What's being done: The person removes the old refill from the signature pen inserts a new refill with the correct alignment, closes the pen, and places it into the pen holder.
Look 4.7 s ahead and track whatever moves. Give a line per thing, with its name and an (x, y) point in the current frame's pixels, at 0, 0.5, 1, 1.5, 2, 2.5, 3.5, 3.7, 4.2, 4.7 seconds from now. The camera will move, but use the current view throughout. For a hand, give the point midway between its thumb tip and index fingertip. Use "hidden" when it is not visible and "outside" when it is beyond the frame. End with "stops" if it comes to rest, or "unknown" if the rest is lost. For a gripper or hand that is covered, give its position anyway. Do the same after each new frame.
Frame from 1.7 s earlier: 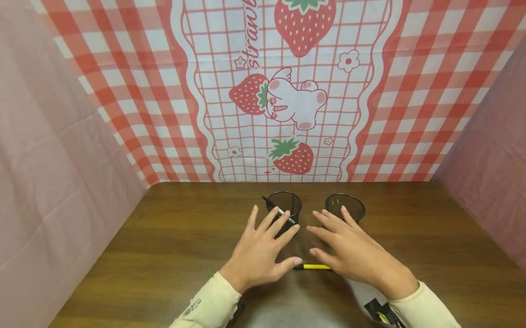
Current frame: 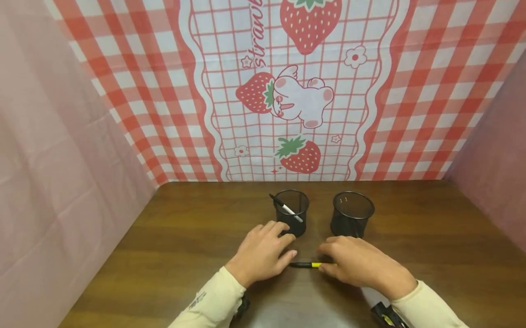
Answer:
yellow pen barrel: (317, 265) (317, 265) (324, 263) (320, 260) (321, 258) (320, 252) (320, 244) stops
black pen grip section: (302, 265) (302, 265) (302, 264) (302, 257) (303, 253) (298, 246) (297, 241) stops
right hand: (323, 262) (329, 268) (332, 268) (331, 263) (332, 261) (326, 254) (324, 246) (325, 244) stops

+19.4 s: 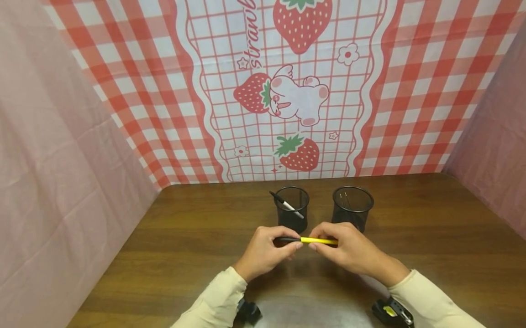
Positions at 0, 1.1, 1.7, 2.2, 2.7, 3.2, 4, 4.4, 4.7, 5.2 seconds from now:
yellow pen barrel: (319, 241) (320, 239) (321, 238) (322, 237) (323, 237) (325, 236) stops
black pen grip section: (288, 240) (285, 238) (281, 236) (279, 235) (278, 235) (277, 234) stops
left hand: (306, 242) (302, 240) (298, 237) (296, 235) (295, 235) (295, 235) (293, 233) stops
right hand: (315, 244) (316, 241) (316, 240) (316, 238) (317, 239) (319, 237) (322, 235) (324, 234) (324, 235) (327, 237)

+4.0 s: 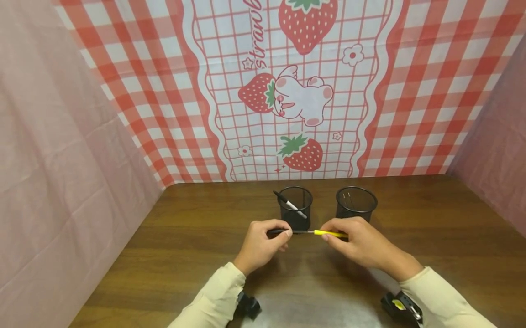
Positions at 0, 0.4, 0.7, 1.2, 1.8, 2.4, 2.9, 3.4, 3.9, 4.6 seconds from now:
yellow pen barrel: (330, 233) (331, 233) (331, 233) (331, 234) (335, 242) (336, 245) (333, 246) stops
right hand: (325, 235) (327, 234) (327, 234) (330, 237) (336, 244) (338, 248) (339, 250) (340, 250) (334, 244) (328, 237)

